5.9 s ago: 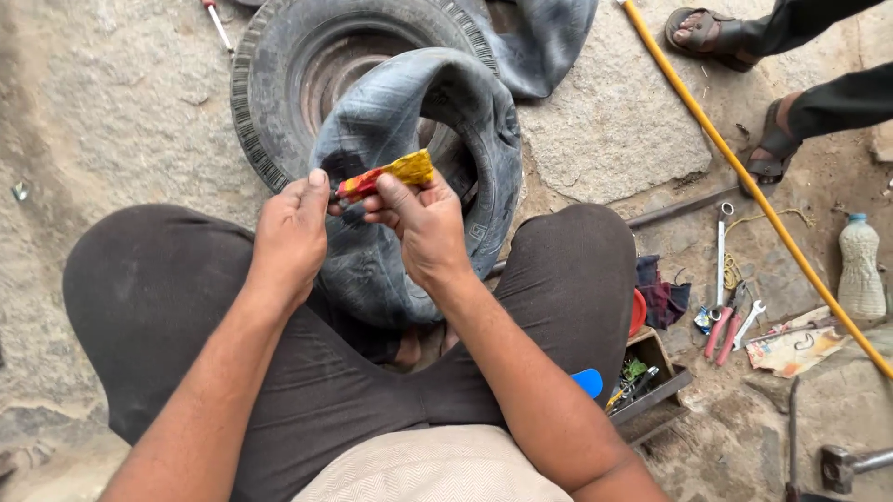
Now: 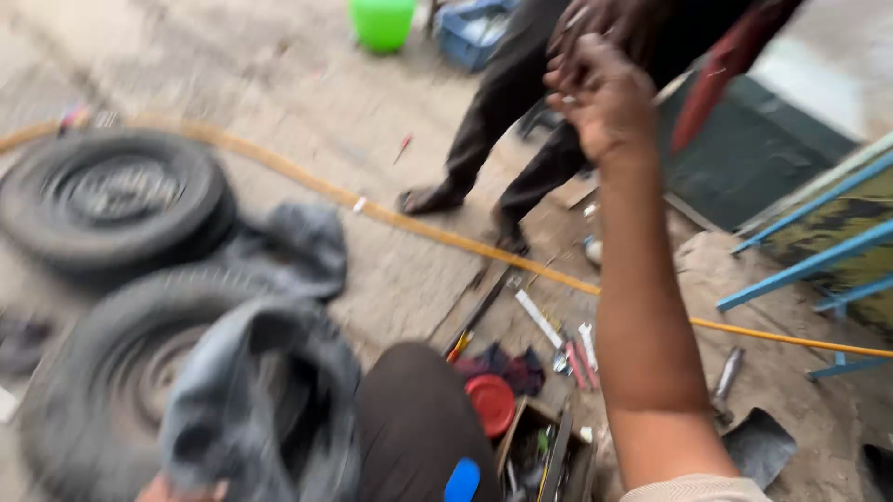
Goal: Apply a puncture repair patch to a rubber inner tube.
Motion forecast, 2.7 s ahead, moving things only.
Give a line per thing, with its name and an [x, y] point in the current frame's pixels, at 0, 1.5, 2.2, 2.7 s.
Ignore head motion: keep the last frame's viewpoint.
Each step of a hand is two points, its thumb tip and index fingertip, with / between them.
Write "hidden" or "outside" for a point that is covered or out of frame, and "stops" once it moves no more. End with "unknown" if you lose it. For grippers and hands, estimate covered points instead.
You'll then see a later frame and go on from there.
right hand: [586, 51]/[567, 64] [301, 440]/[243, 409] [289, 457]/[220, 429] [289, 465]/[219, 433]

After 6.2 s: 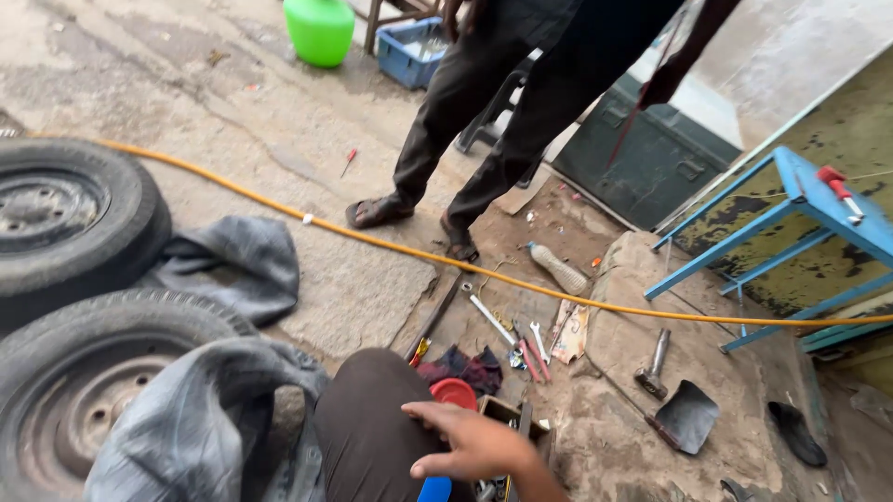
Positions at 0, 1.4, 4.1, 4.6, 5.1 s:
grey rubber inner tube: [202, 425] [207, 469] [179, 496] stops
oval rubber repair patch: [435, 489] [435, 495] outside outside outside
left hand: [125, 492]/[131, 468] outside unknown
right hand: [418, 475]/[407, 409] outside/[428, 486] outside [275, 493]/[260, 495] [280, 492]/[267, 493]

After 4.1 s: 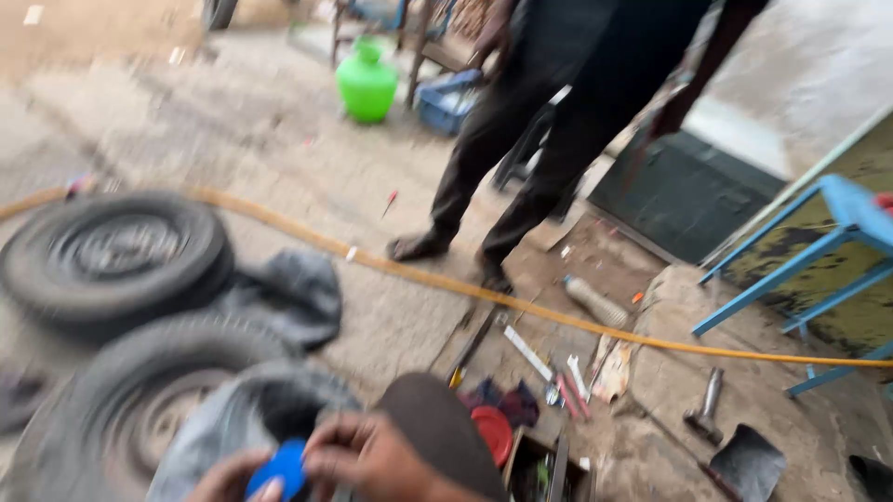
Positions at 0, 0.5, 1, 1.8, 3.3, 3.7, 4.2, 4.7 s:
oval rubber repair patch: [279, 471] [285, 436] [286, 440] [275, 457] [276, 461] stops
right hand: [319, 458]/[314, 452] [321, 426]/[308, 428] [325, 428]/[314, 429] [593, 350]/[611, 267] [312, 450]/[302, 450] stops

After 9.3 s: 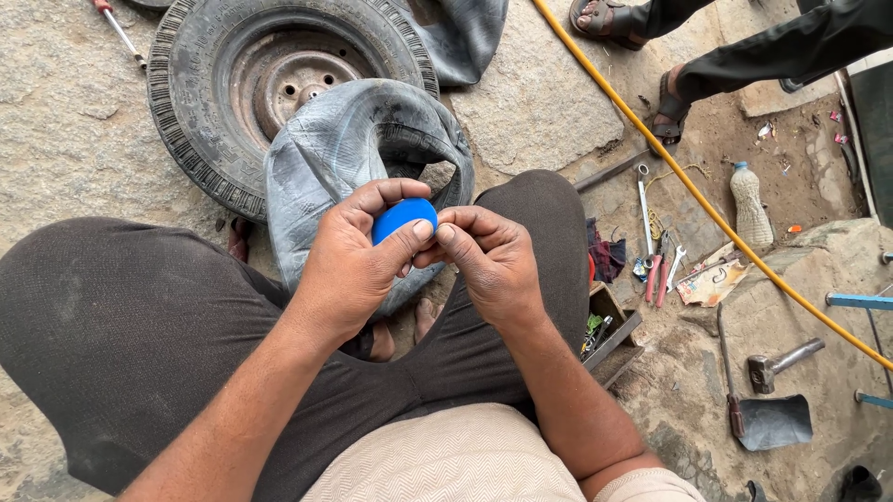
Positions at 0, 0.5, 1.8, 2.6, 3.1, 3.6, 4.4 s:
grey rubber inner tube: [349, 169] [349, 169] [349, 169] [349, 169] [349, 169] [349, 169] [355, 208]
oval rubber repair patch: [405, 222] [409, 223] [439, 236] [582, 229] outside [770, 329] [401, 167]
blue patch backing film: hidden hidden [428, 230] [338, 175] hidden hidden [232, 233]
left hand: [429, 224]/[429, 197] [431, 227]/[429, 194] [417, 218]/[421, 229] [333, 164]/[336, 145] [417, 160]/[433, 144] [427, 172]/[421, 174] [318, 230]/[321, 212]
right hand: [446, 233]/[432, 225] [445, 232]/[437, 226] [460, 233]/[466, 217] [606, 222]/[622, 223] outside [803, 303]/[795, 296] [421, 151]/[422, 148]

